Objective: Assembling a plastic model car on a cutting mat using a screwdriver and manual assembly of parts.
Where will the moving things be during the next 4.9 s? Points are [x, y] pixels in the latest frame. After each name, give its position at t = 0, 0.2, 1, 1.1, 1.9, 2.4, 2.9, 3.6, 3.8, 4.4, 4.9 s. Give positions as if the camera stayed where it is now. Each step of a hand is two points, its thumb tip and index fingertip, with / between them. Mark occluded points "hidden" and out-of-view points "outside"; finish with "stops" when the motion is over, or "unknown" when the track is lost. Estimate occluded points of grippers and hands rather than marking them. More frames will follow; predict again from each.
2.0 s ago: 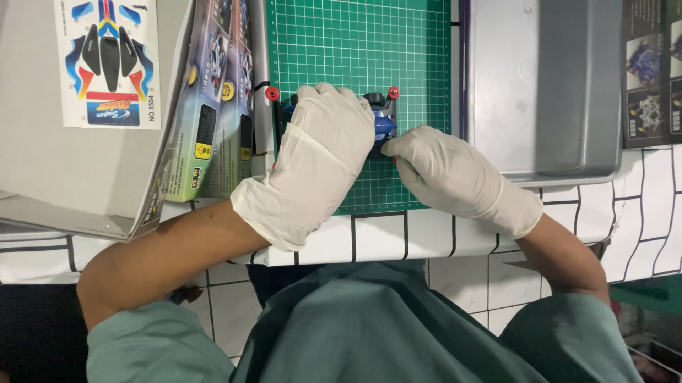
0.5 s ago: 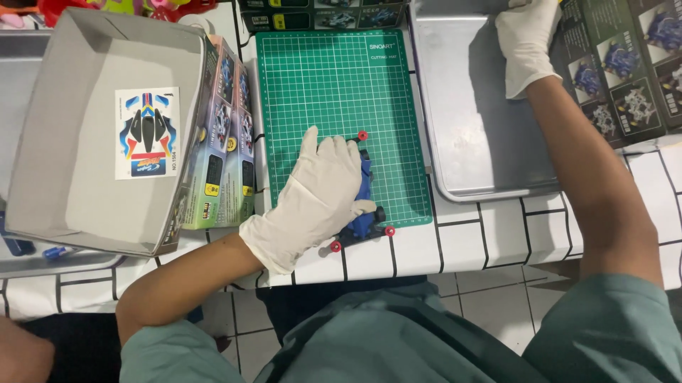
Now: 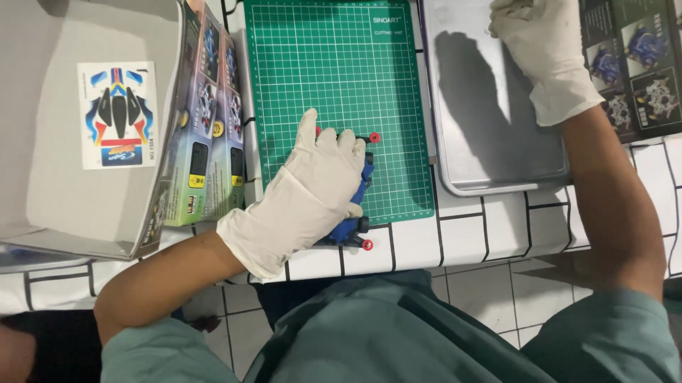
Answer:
left hand: [361, 221]/[352, 139] [358, 221]/[349, 140] [357, 204]/[330, 154] [351, 172]/[329, 156] [356, 207]/[332, 151] [344, 170]/[334, 149] [359, 208]/[334, 150] [351, 179]/[333, 154] [360, 212]/[335, 149] stops
right hand: [501, 26]/[499, 14] [442, 63]/[442, 53] [375, 134]/[372, 123] [375, 138]/[372, 127] [377, 135]/[371, 127] [379, 136]/[368, 123] [378, 136]/[367, 121] [377, 139]/[369, 135] stops

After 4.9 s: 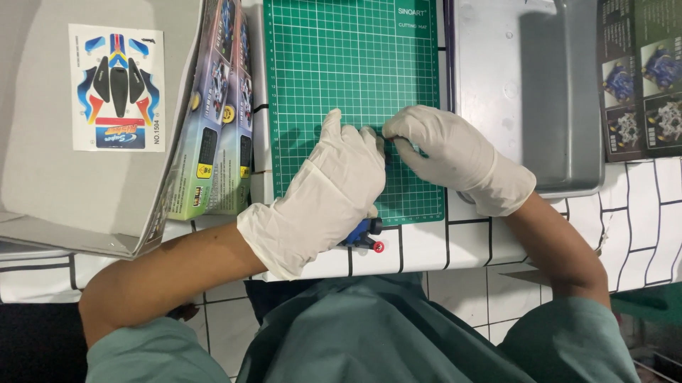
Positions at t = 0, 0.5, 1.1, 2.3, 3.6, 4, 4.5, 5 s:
left hand: [370, 211]/[356, 144] [369, 205]/[358, 142] [386, 174]/[363, 189] [349, 204]/[322, 181] [326, 170]/[329, 176] [330, 157]/[332, 180] [335, 163]/[339, 185] [335, 162]/[338, 184]
right hand: [402, 134]/[390, 134] [406, 133]/[397, 138] outside [410, 150]/[400, 142] [415, 155]/[398, 139] [413, 152]/[400, 140] [413, 153]/[402, 151] [417, 146]/[404, 149]

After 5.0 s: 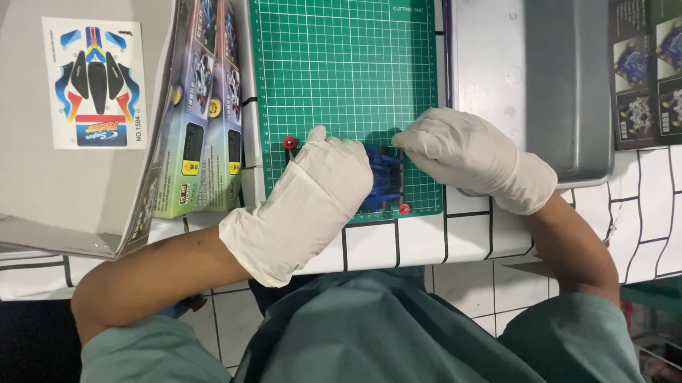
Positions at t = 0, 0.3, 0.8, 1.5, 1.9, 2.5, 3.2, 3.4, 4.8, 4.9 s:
blue model car with red rollers: [351, 178] [351, 178] [350, 177] [350, 177] [350, 178] [350, 177] [350, 177] [350, 177] [356, 137] [356, 137]
left hand: [329, 154]/[332, 177] [328, 151]/[331, 175] [326, 146]/[329, 176] [326, 150]/[331, 175] [327, 152]/[331, 177] [331, 155]/[333, 175] [330, 153]/[332, 173] [332, 156]/[333, 172] [402, 194]/[331, 164] [392, 242]/[313, 225]
right hand: [414, 136]/[400, 140] [410, 141]/[400, 140] [415, 142]/[401, 139] [416, 138]/[401, 137] [410, 141]/[396, 141] [412, 139]/[398, 142] [412, 138]/[397, 142] [411, 137]/[398, 141] [491, 83]/[491, 59] [495, 83]/[495, 60]

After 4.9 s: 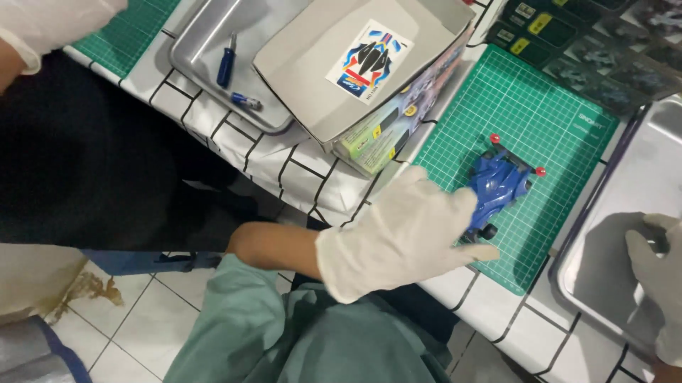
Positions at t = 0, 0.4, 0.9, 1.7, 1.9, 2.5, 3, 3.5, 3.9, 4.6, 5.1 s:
blue model car with red rollers: [492, 194] [492, 194] [492, 194] [492, 194] [493, 197] [450, 233] [455, 228] [458, 224] [457, 225] [456, 225] [453, 231]
blue-handled screwdriver: [227, 62] [230, 61] [213, 49] [597, 240] [674, 212] [589, 210] [597, 181] [572, 182] stops
left hand: [495, 256]/[444, 209] [239, 79]/[247, 87] [221, 52]/[208, 66] [585, 256]/[545, 255] [547, 197]/[555, 168] [493, 230]/[493, 197] [499, 227]/[490, 187] [507, 219]/[498, 186] [506, 218]/[496, 186] [507, 224]/[497, 188] [487, 232]/[499, 191]
right hand: [633, 235]/[643, 218] [634, 235]/[648, 217] [632, 234]/[646, 217] [590, 247]/[585, 229] [626, 216]/[672, 194] [546, 226]/[620, 207] [560, 193]/[637, 181] [539, 195]/[600, 176] [538, 195]/[590, 173] stops

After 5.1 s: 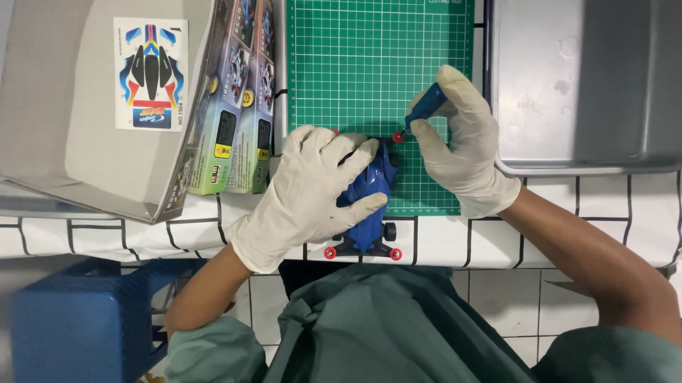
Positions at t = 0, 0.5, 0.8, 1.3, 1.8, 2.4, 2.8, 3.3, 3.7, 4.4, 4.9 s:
blue model car with red rollers: [367, 194] [368, 133] [368, 130] [366, 130] [366, 132] [375, 133] [380, 129] [378, 129] [379, 131] [382, 158] [384, 195]
blue-handled screwdriver: [424, 106] [443, 166] [429, 171] [422, 173] [425, 181] [421, 175] [388, 189] [382, 193] [382, 195] [496, 122] [400, 104]
left hand: [385, 194]/[373, 143] [390, 136]/[372, 80] [393, 129]/[373, 74] [390, 129]/[364, 77] [389, 129]/[361, 85] [384, 144]/[368, 81] [397, 143]/[369, 79] [397, 143]/[368, 82] [398, 142]/[368, 82] [397, 168]/[390, 118] [394, 212]/[383, 164]
right hand: [419, 116]/[446, 78] [445, 172]/[471, 146] [432, 175]/[452, 149] [427, 175]/[442, 152] [433, 192]/[438, 162] [415, 182]/[439, 153] [391, 194]/[401, 167] [385, 193]/[385, 180] [383, 198]/[387, 186] [482, 132]/[561, 82] [393, 114]/[415, 63]

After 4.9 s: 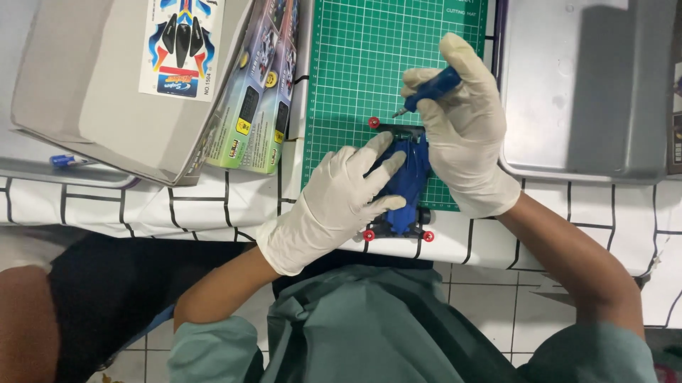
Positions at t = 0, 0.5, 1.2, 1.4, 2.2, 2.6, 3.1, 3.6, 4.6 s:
blue model car with red rollers: [402, 180] [400, 178] [400, 179] [399, 179] [399, 179] [398, 178] [404, 138] [409, 107] [409, 107]
blue-handled screwdriver: [430, 89] [398, 97] [394, 105] [396, 104] [391, 111] [391, 113] [463, 106] [452, 119] outside
left hand: [408, 198]/[399, 153] [403, 199]/[396, 154] [405, 199]/[398, 154] [404, 199]/[397, 154] [407, 198]/[397, 158] [409, 199]/[395, 160] [405, 152]/[394, 92] [447, 161]/[462, 105] [2, 168]/outside
right hand: [421, 100]/[451, 50] [394, 107]/[405, 63] [395, 112]/[401, 71] [395, 111]/[404, 71] [379, 115]/[391, 79] [370, 118]/[384, 81] [446, 109]/[453, 91] [455, 123]/[457, 105] [480, 128]/[485, 97]

